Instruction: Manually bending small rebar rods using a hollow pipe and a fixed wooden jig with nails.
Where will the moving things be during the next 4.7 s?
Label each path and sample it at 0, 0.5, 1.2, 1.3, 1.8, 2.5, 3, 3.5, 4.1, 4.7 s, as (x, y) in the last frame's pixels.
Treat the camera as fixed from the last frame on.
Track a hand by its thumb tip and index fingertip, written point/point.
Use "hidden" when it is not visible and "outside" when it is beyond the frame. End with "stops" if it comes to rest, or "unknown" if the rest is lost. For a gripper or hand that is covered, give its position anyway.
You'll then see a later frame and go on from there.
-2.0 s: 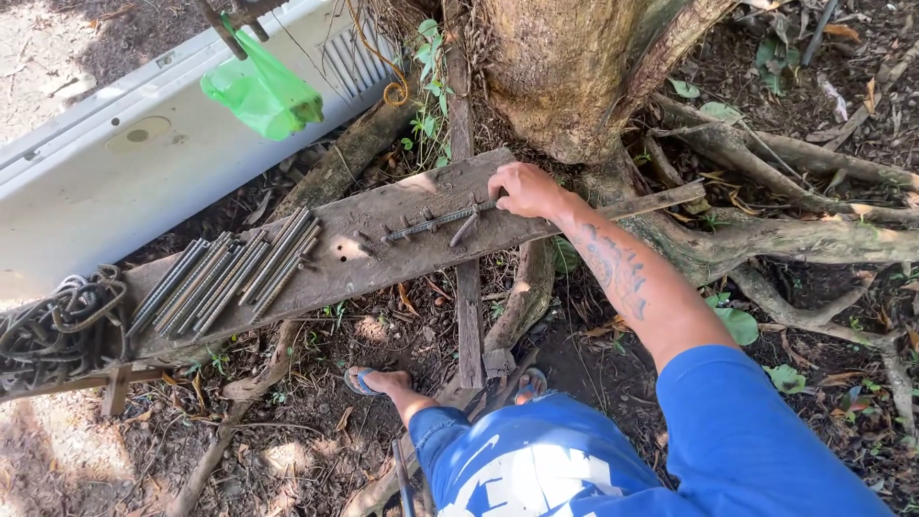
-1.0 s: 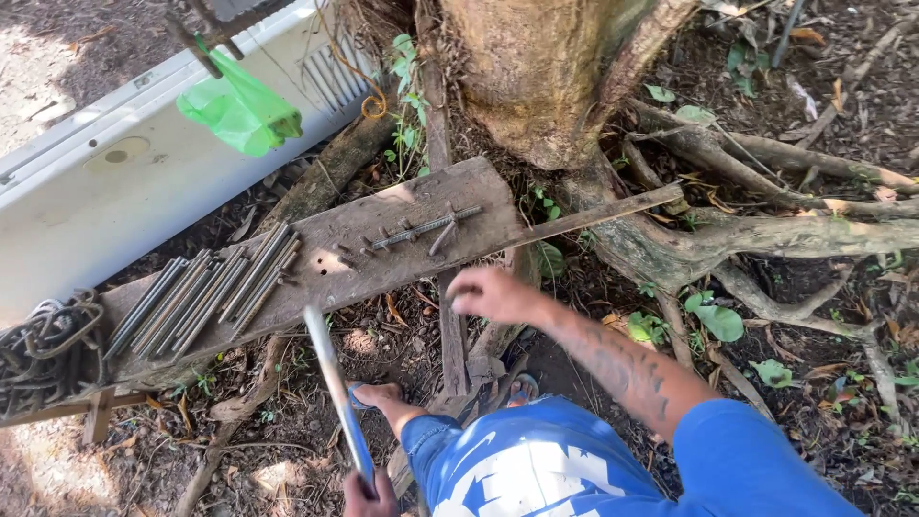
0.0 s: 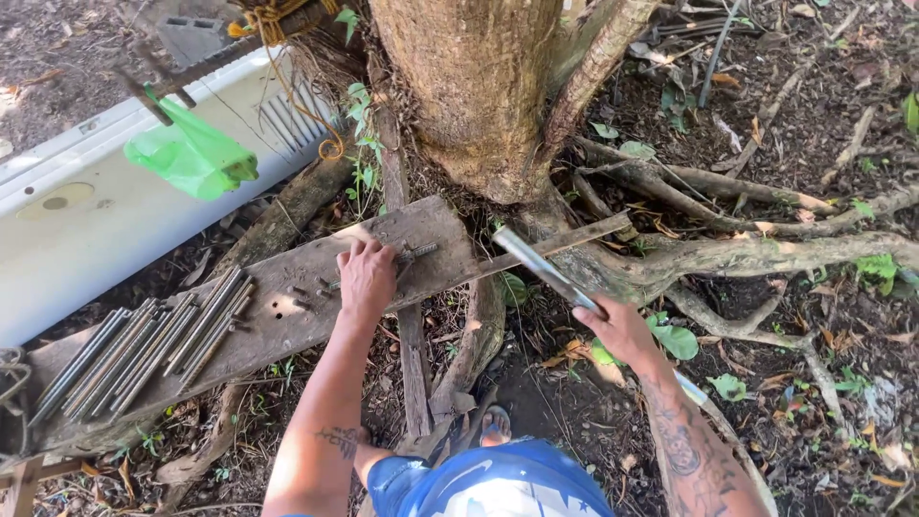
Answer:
hollow silver metal pipe: (600, 316) (580, 276) (568, 210) (561, 204) (551, 210) (576, 207) (564, 204) stops
right hand: (583, 308)/(585, 311) (548, 281)/(558, 269) (549, 227)/(538, 211) (547, 219)/(533, 207) (541, 219)/(522, 213) (571, 211)/(550, 206) (564, 209)/(539, 205) (562, 211)/(538, 204) (560, 207)/(536, 204) (568, 213)/(543, 204)

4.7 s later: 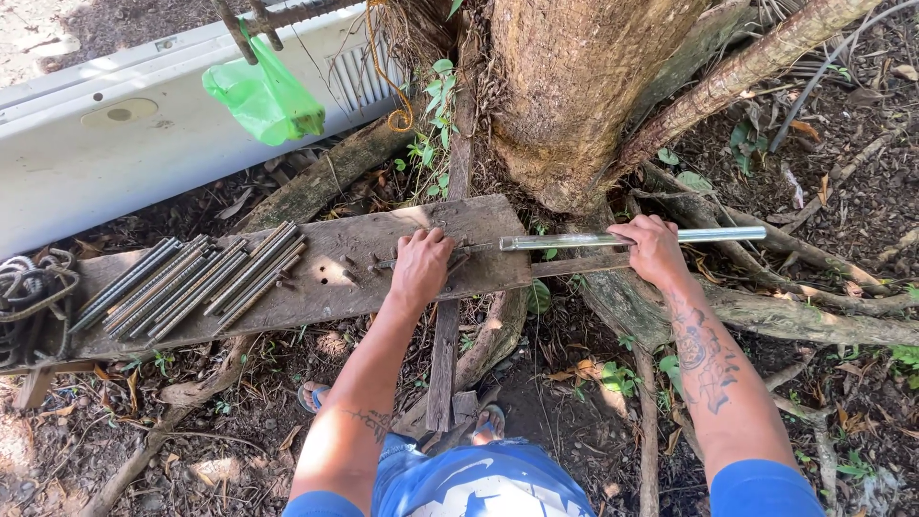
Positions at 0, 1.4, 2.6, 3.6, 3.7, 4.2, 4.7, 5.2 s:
hollow silver metal pipe: (632, 238) (614, 244) (610, 254) (624, 276) (625, 284) (591, 324) (525, 354) (517, 371)
short ribbed rebar rod: (451, 253) (452, 252) (469, 244) (489, 218) (495, 217) (468, 224) (442, 231) (459, 255)
left hand: (437, 255)/(449, 243) (444, 254)/(451, 246) (454, 254)/(464, 246) (470, 218)/(479, 213) (473, 216)/(482, 210) (490, 213)/(484, 204) (554, 440)/(536, 428) (495, 471)/(492, 465)
right hand: (632, 247)/(610, 232) (614, 250)/(589, 238) (711, 276)/(717, 271) (701, 362)/(715, 369) (697, 371)/(710, 378) (628, 426)/(635, 436) (537, 458)/(547, 457) (498, 490)/(507, 500)

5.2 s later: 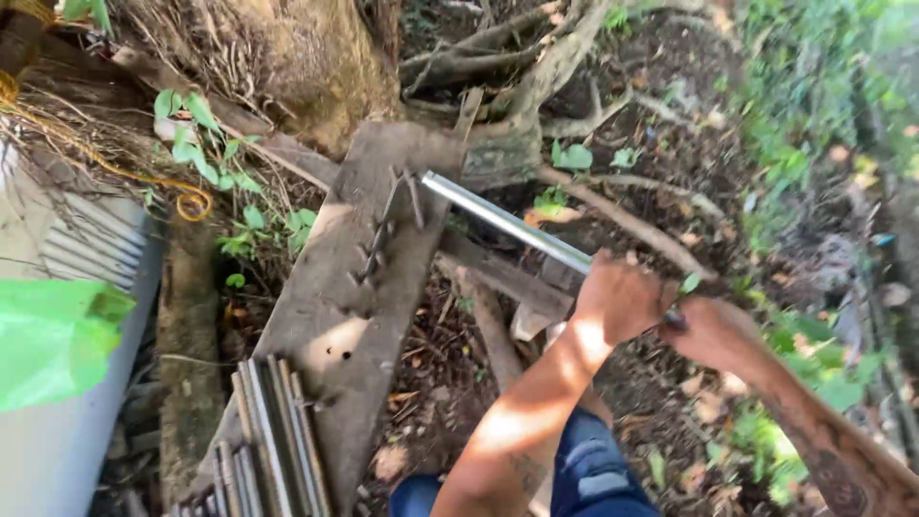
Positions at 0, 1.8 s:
hollow silver metal pipe: (549, 246) (533, 281)
short ribbed rebar rod: (386, 215) (374, 233)
left hand: (663, 306)/(649, 312) (679, 326)/(653, 344)
right hand: (667, 333)/(679, 329) (648, 394)/(671, 383)

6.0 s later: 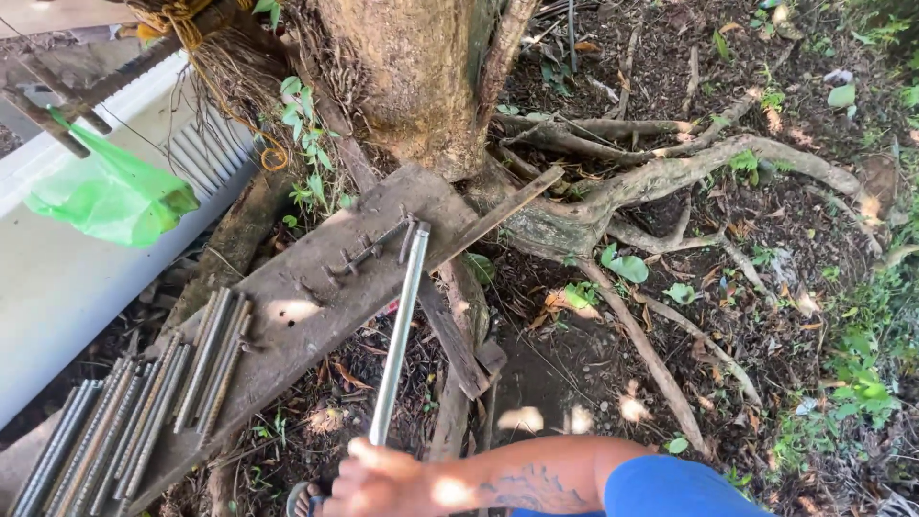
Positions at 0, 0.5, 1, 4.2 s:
hollow silver metal pipe: (395, 359) (400, 360) (405, 362) (428, 436)
short ribbed rebar rod: (383, 238) (381, 241) (378, 244) (370, 253)

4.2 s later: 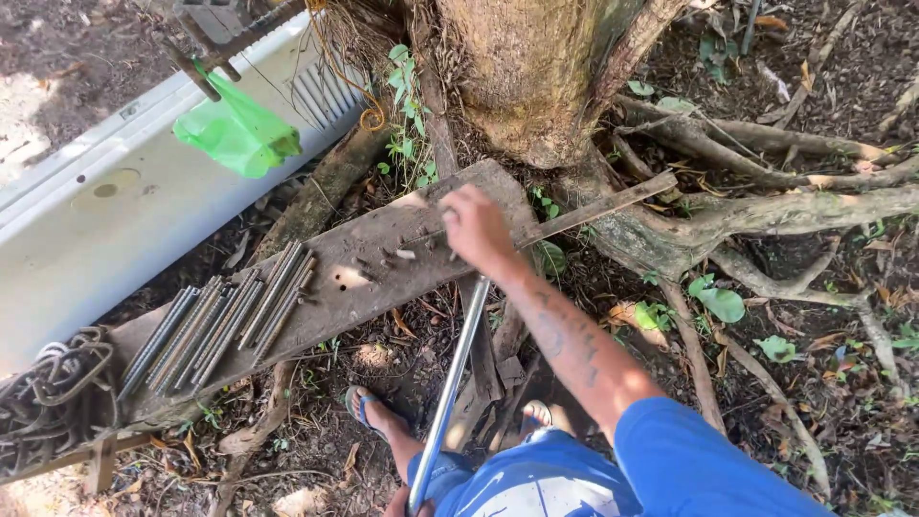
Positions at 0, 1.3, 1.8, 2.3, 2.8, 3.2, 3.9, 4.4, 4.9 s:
hollow silver metal pipe: (449, 391) (443, 384) (446, 383) (439, 378) (444, 376) (437, 384) (509, 289) (644, 296) (631, 328)
short ribbed rebar rod: (435, 237) (421, 227) (417, 218) (435, 218) (455, 219) (443, 224) (447, 219) (474, 222) (479, 219)
left hand: (427, 496)/(418, 487) (420, 490)/(405, 482) (422, 492)/(409, 481) (416, 489)/(405, 481) (420, 486)/(405, 471) (420, 487)/(408, 475) (476, 400)/(467, 392) (454, 230)/(452, 222) (450, 225)/(456, 220)
right hand: (441, 214)/(441, 212) (438, 214)/(432, 218) (427, 211)/(428, 213) (449, 202)/(443, 211) (501, 200)/(491, 196) (483, 211)/(483, 205) (499, 312)/(489, 309) (624, 304)/(623, 313) (608, 327)/(623, 316)

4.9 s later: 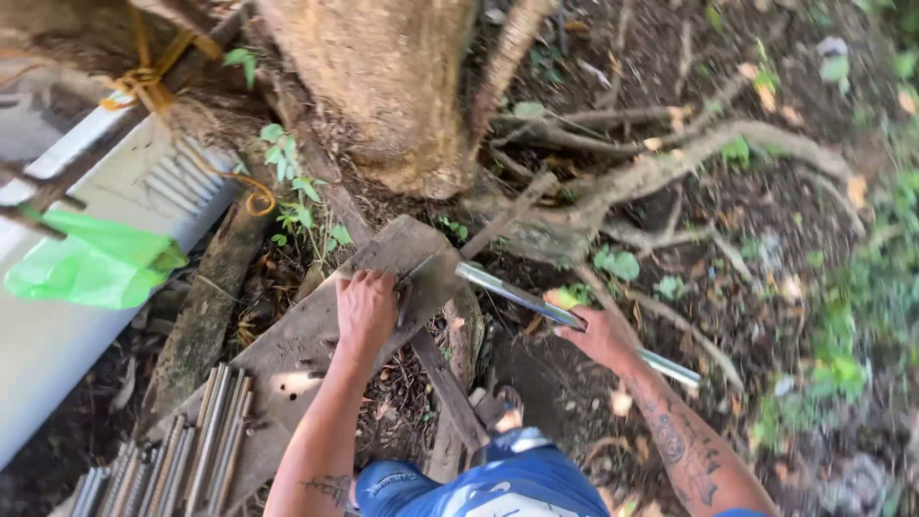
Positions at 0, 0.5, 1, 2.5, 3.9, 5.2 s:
hollow silver metal pipe: (577, 323) (560, 236) (542, 195) (515, 205) (515, 206) (512, 217)
short ribbed rebar rod: (408, 276) (409, 271) (409, 275) (393, 280) (380, 293) (386, 296)
left hand: (381, 289)/(384, 282) (388, 292)/(388, 284) (391, 293)/(389, 291) (385, 292)/(386, 287) (371, 333)/(358, 285) (386, 349)/(331, 271)
right hand: (558, 329)/(567, 313) (546, 248)/(546, 237) (531, 216)/(529, 205) (509, 202)/(504, 206) (505, 215)/(506, 210) (584, 183)/(587, 181)

